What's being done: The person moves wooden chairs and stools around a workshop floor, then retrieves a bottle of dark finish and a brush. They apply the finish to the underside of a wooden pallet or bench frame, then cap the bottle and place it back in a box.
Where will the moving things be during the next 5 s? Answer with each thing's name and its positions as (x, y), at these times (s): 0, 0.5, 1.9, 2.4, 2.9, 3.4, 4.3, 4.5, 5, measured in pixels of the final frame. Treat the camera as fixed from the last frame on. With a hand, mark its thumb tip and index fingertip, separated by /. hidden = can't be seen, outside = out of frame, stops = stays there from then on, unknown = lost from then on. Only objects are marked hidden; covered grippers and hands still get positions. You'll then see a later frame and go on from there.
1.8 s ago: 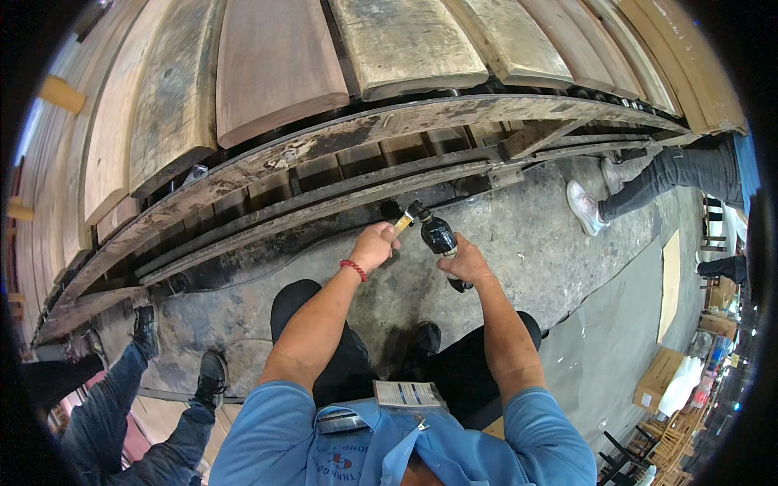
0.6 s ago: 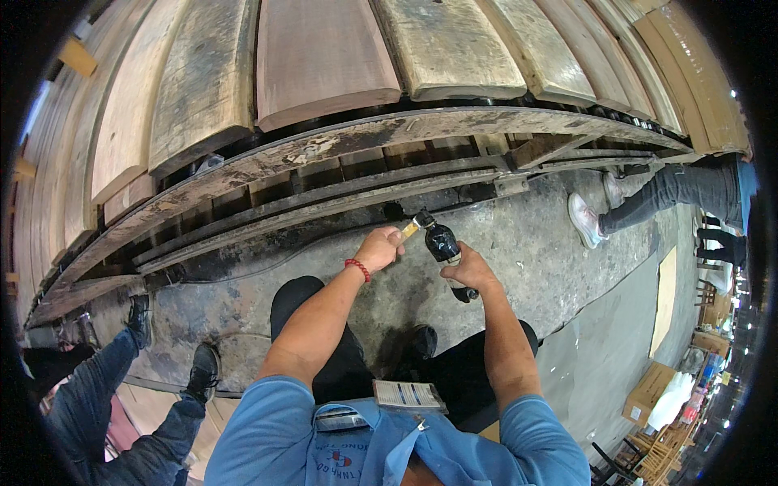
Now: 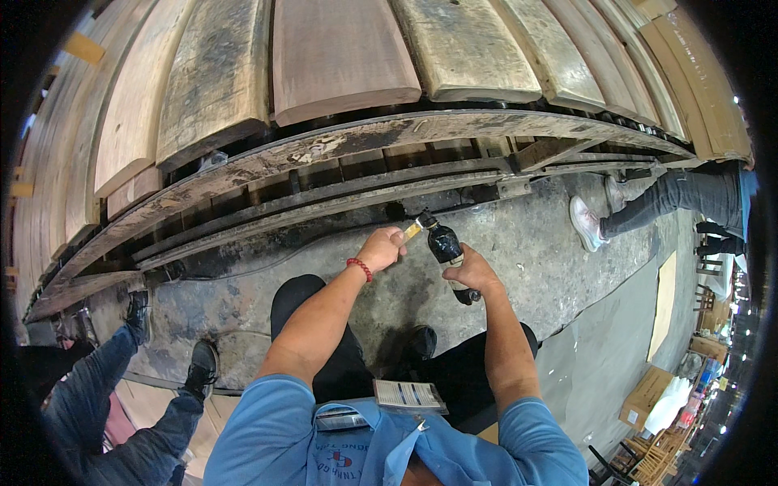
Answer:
dark bottle of finish: (449, 252) (450, 253) (451, 252) (451, 253) (451, 253) (450, 251) (556, 290) (587, 355) outside
small wooden-handled paintbrush: (412, 230) (413, 230) (413, 231) (413, 231) (412, 231) (414, 230) (428, 241) (471, 252) (626, 357)
left hand: (402, 233)/(403, 246) (402, 235)/(403, 245) (403, 235)/(404, 248) (404, 235)/(404, 248) (403, 235)/(403, 248) (404, 234)/(404, 246) (415, 248)/(418, 258) (455, 268)/(454, 268) (600, 406)/(591, 397)

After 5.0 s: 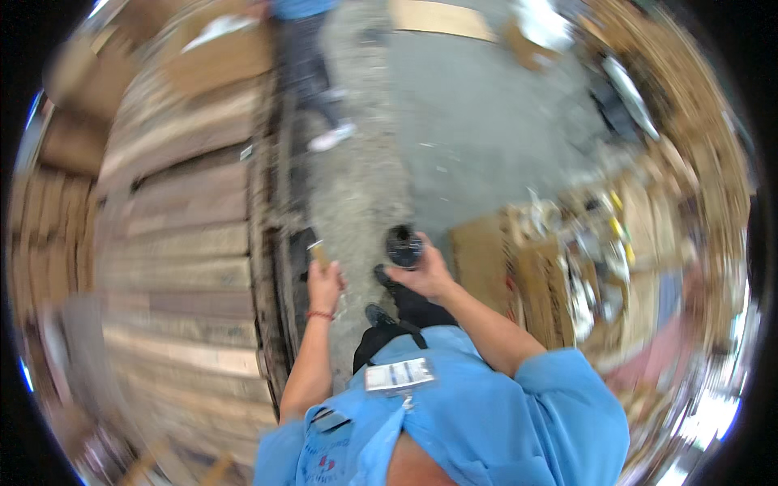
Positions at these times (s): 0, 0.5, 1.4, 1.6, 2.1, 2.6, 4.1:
dark bottle of finish: (404, 247) (536, 253) (437, 231) (472, 230) (468, 227) (467, 215) (474, 212)
small wooden-handled paintbrush: (319, 253) (385, 235) (423, 197) (431, 201) (421, 204) (442, 183) (473, 180)
tan bottle cap: hidden hidden hidden hidden hidden (530, 191) (546, 212)
left hand: (336, 263)/(333, 266) (404, 255)/(400, 257) (433, 211)/(449, 216) (447, 210)/(456, 213) (440, 209)/(449, 216) (457, 193)/(465, 202) (481, 197)/(485, 209)
right hand: (389, 272)/(399, 241) (503, 266)/(521, 244) (490, 234)/(490, 206) (508, 220)/(509, 215) (506, 215)/(507, 212) (530, 205)/(529, 180) (540, 217)/(551, 216)

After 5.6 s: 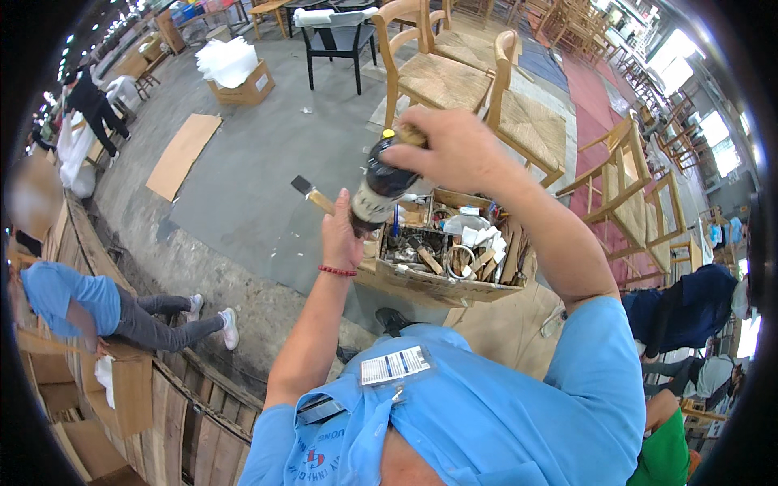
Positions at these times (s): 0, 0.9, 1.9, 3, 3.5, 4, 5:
dark bottle of finish: (383, 182) (405, 169) (377, 195) hidden hidden hidden hidden
small wooden-handled paintbrush: (317, 198) (279, 341) (258, 362) (317, 363) (333, 400) (412, 428) (541, 429)
left hand: (336, 196)/(351, 196) (295, 335)/(300, 338) (272, 359)/(276, 354) (309, 357)/(305, 353) (322, 394)/(317, 390) (395, 426)/(388, 427) (527, 433)/(521, 437)
right hand: (392, 156)/(413, 139) (410, 153)/(417, 134) (298, 304)/(296, 291) (241, 280)/(241, 278) (256, 351)/(256, 352) (303, 415)/(303, 412) (539, 428)/(532, 429)

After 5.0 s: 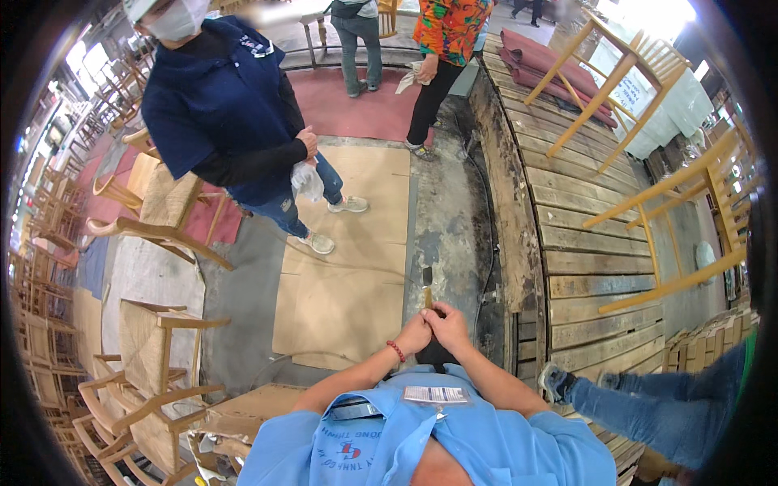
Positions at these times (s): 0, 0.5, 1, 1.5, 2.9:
small wooden-handled paintbrush: (427, 295) (453, 184) (388, 117) (323, 79) (203, 252)
left hand: (434, 319)/(441, 318) (387, 233)/(386, 236) (361, 210)/(366, 214) (333, 153)/(333, 156) (335, 181)/(334, 184)
right hand: (424, 312)/(429, 308) (458, 194)/(455, 194) (398, 121)/(394, 122) (330, 79)/(327, 82) (207, 229)/(213, 241)

